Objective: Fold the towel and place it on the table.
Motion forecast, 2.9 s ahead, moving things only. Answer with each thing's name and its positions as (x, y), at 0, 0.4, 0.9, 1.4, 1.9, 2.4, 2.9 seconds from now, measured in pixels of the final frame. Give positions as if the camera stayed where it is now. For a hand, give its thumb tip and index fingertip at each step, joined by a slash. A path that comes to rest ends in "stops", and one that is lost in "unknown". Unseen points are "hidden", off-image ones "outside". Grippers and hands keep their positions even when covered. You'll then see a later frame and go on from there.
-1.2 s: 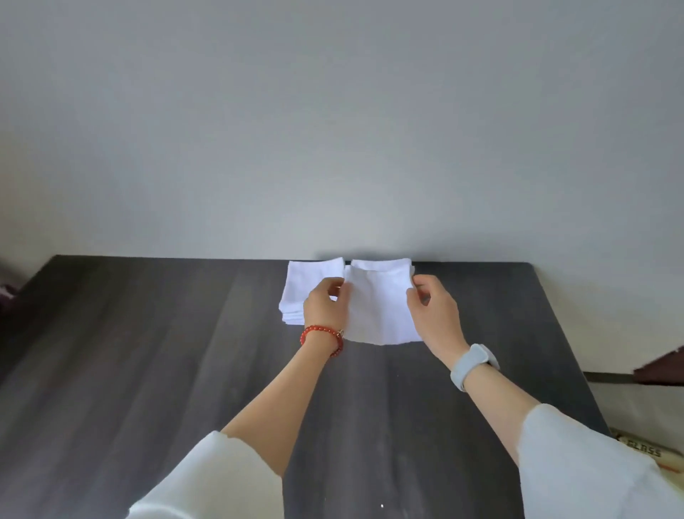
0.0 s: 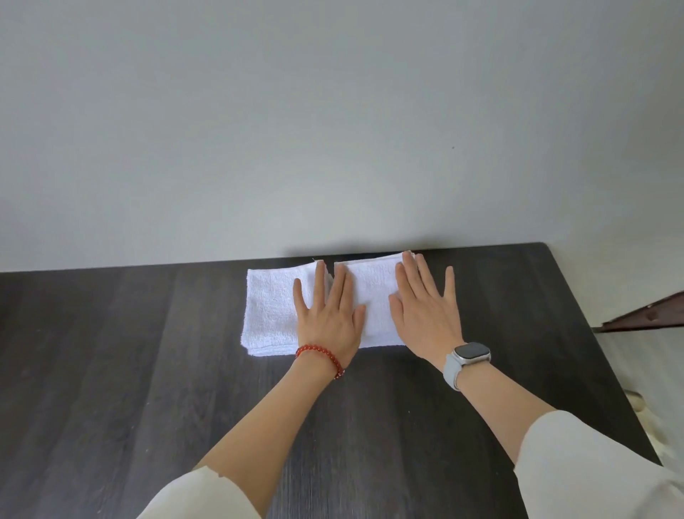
folded white towel: (377, 301) (380, 299) (375, 298) (375, 298) (376, 292) (374, 273) (372, 273)
stack of folded white towels: (284, 308) (284, 308) (295, 308) (294, 306) (294, 300) (296, 280) (292, 280)
left hand: (356, 305)/(340, 285) (268, 291)/(248, 273) (263, 296)/(260, 292) (293, 378)/(292, 322) (295, 357)/(304, 304) (294, 337)/(306, 281) (322, 272)/(318, 240)
right hand: (396, 297)/(404, 280) (431, 280)/(434, 269) (415, 283)/(409, 280) (378, 362)/(369, 303) (381, 343)/(357, 291) (378, 327)/(357, 274) (345, 277)/(348, 255)

